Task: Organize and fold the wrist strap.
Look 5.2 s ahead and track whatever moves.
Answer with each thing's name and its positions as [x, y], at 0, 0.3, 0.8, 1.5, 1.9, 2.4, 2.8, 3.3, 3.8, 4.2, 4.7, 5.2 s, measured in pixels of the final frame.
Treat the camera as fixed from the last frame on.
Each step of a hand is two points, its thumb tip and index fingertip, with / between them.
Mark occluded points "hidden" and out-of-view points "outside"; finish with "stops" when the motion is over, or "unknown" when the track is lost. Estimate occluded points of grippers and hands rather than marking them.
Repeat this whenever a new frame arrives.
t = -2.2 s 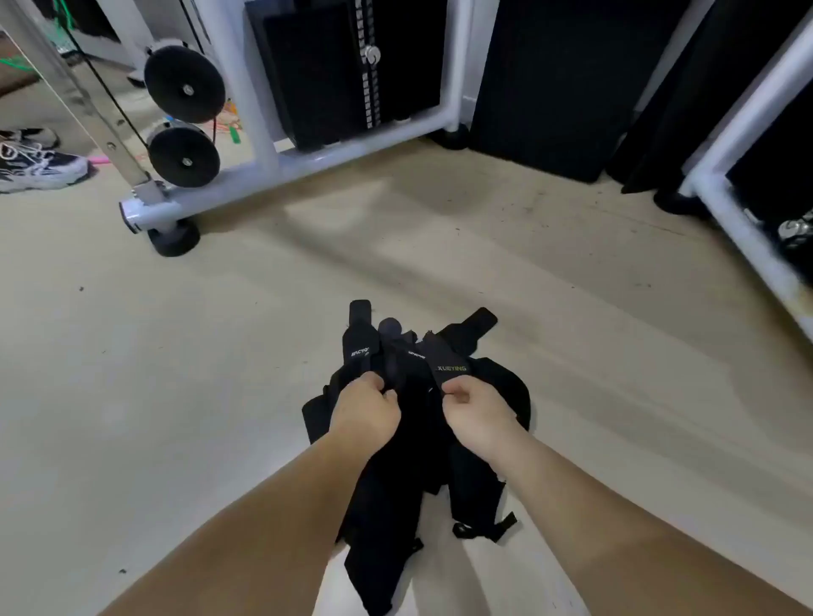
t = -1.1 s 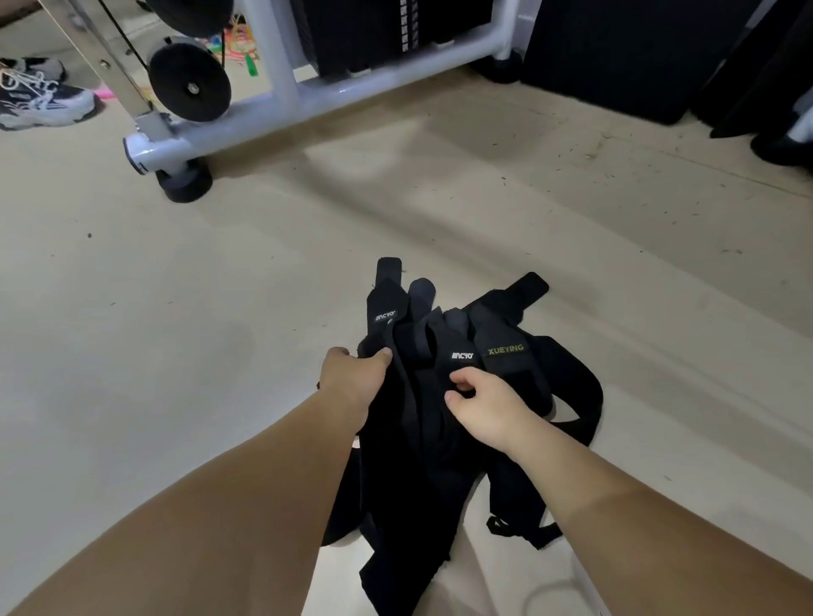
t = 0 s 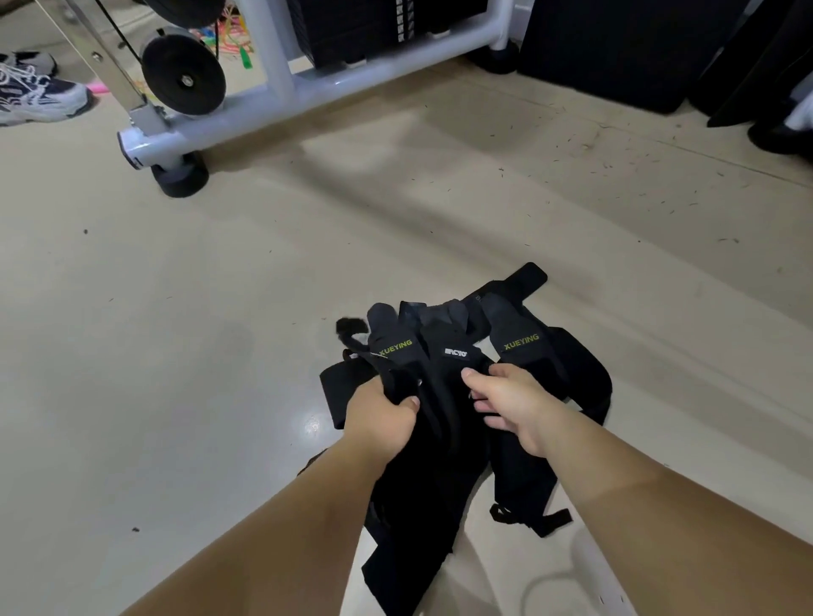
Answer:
black wrist straps with white logo: [445, 406] [455, 416] [447, 443] hidden hidden hidden hidden hidden hidden hidden hidden hidden
left hand: [415, 400]/[421, 386] [435, 404]/[444, 388] [403, 378]/[433, 342] unknown
right hand: [460, 374]/[486, 370] [456, 378]/[453, 372] [464, 373]/[441, 335] unknown

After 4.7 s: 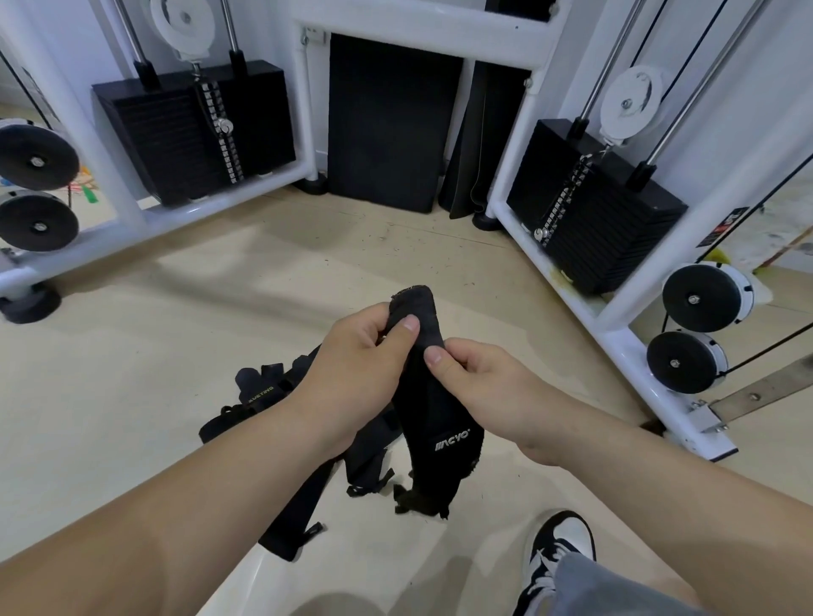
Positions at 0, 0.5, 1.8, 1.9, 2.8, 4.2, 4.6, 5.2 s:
black wrist straps with white logo: [438, 425] [480, 414] [506, 440] [516, 431] [514, 423] [491, 398] stops
left hand: [408, 320]/[426, 339] [502, 430]/[507, 428] [505, 427]/[511, 433] [510, 428]/[515, 433] [532, 504]/[531, 485] [353, 428]/[356, 433] [274, 424]/[276, 421] [294, 421]/[288, 423]
right hand: [426, 348]/[433, 387] [521, 294]/[496, 294] [555, 378]/[557, 355] [549, 381]/[552, 351] [531, 479]/[534, 497] [343, 390]/[350, 400] [342, 408]/[343, 418] [315, 426]/[304, 428]

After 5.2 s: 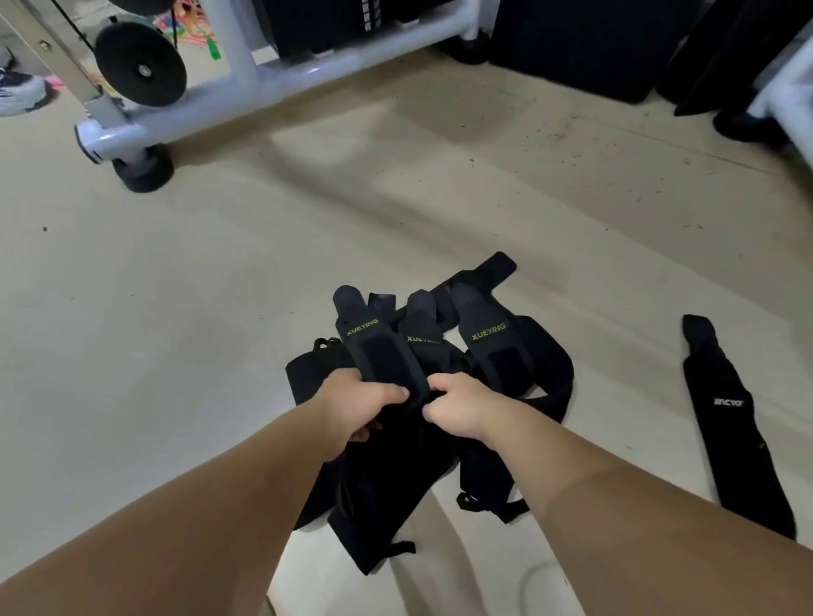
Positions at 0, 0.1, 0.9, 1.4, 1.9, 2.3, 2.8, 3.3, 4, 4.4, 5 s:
black wrist straps with yellow logo: [394, 381] [398, 396] [412, 419] [411, 420] [421, 426] [425, 424] [436, 414] [451, 405] [449, 418] [464, 394] [607, 585]
left hand: [402, 392]/[393, 390] [410, 429]/[401, 419] [393, 418]/[383, 415] [383, 366]/[375, 397] [435, 357]/[424, 376] [435, 378]/[424, 373] [424, 326]/[427, 331] [447, 323]/[468, 325] [393, 349]/[390, 359] [429, 331]/[435, 349] [786, 455]/[740, 470]
right hand: [430, 407]/[413, 402] [448, 412]/[418, 398] [435, 373]/[460, 356] [446, 402]/[451, 356] [462, 408]/[470, 363] [474, 348]/[473, 338] [449, 345]/[459, 344] [516, 267]/[443, 315] [442, 362]/[433, 362] [475, 291]/[461, 297] [702, 254]/[636, 275]

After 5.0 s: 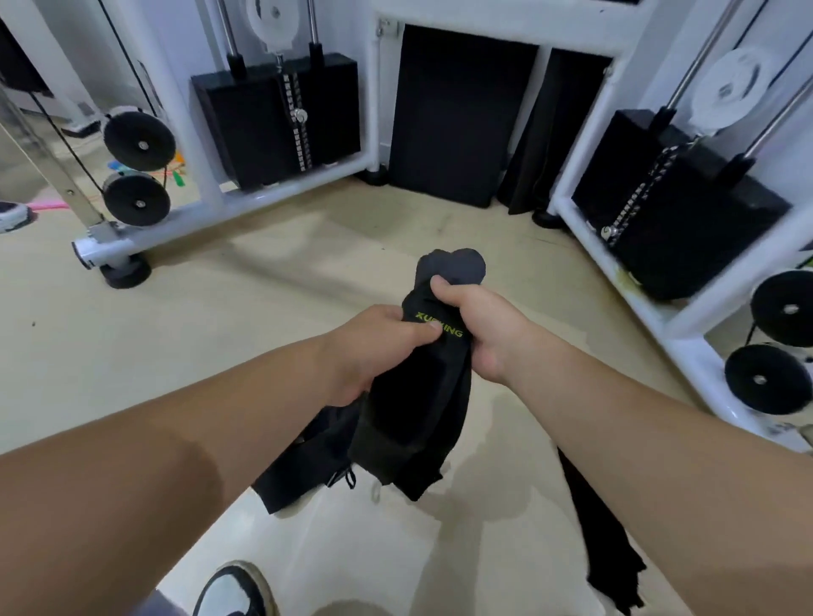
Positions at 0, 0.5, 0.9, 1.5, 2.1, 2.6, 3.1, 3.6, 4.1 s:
black wrist straps with yellow logo: [417, 387] [523, 428] [525, 400] [510, 385] [514, 378] [526, 380] [533, 398] [510, 375] [520, 380]
left hand: [439, 326]/[443, 340] [505, 334]/[520, 354] [471, 337]/[507, 345] [478, 326]/[501, 337] [449, 325]/[449, 341] [508, 314]/[538, 326] [505, 322]/[539, 331] [499, 314]/[538, 308] [500, 295]/[528, 321]
right hand: [427, 283]/[422, 293] [545, 340]/[551, 336] [538, 315]/[544, 303] [539, 317]/[544, 334] [555, 323]/[550, 300] [544, 316]/[536, 303] [544, 315]/[539, 304] [540, 310]/[527, 299] [535, 292]/[511, 308]

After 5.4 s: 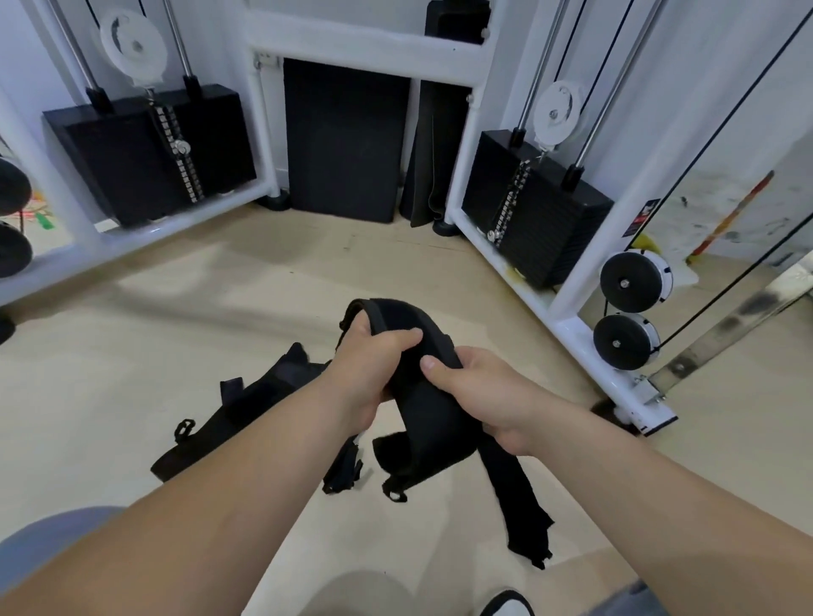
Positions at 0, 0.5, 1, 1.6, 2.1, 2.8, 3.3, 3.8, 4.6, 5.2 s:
black wrist straps with yellow logo: [419, 368] [439, 410] [457, 384] [452, 418] [459, 421] [500, 429] [490, 459] stops
black wrist straps with yellow logo: [305, 371] [305, 371] [305, 371] [305, 371] [305, 371] [305, 371] [305, 371] [305, 371] [335, 407] [334, 434]
left hand: [417, 337]/[411, 318] [428, 408]/[433, 380] [441, 365]/[439, 327] [445, 458]/[431, 436] [449, 455]/[448, 426] [481, 483]/[482, 461] [415, 464]/[419, 452] [325, 436]/[333, 433] [296, 431]/[301, 422] [318, 423]/[320, 413]
right hand: [420, 356]/[415, 367] [445, 444]/[434, 444] [453, 403]/[445, 400] [469, 486]/[466, 463] [480, 451]/[470, 429] [505, 467]/[505, 441] [444, 451]/[436, 456] [348, 408]/[358, 413] [367, 390]/[357, 372] [325, 398]/[330, 397]

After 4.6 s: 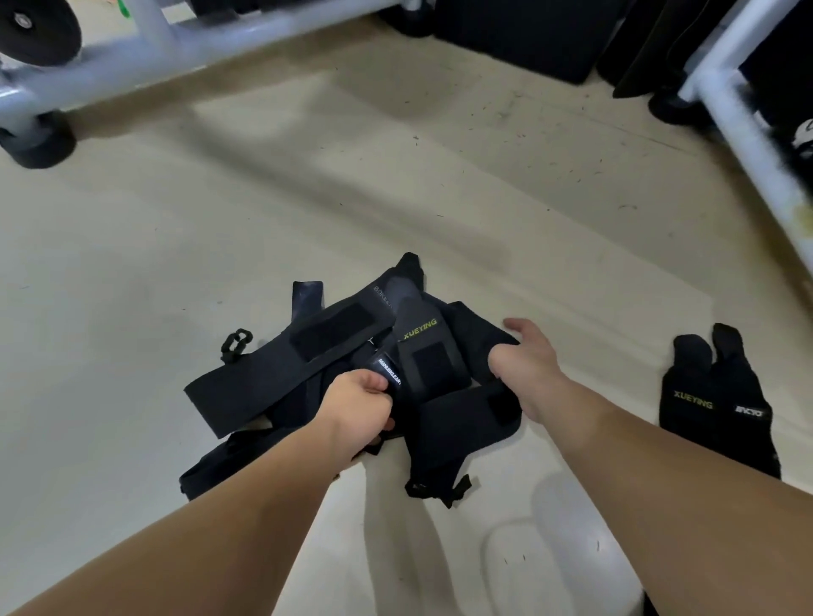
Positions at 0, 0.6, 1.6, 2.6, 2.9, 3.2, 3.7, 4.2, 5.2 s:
black wrist straps with yellow logo: [445, 375] [436, 421] [516, 424] hidden hidden hidden hidden hidden outside
left hand: [381, 399]/[390, 385] [418, 403]/[423, 386] [488, 329]/[504, 359] unknown
right hand: [505, 369]/[492, 330] [435, 362]/[442, 362] [548, 315]/[558, 299] unknown

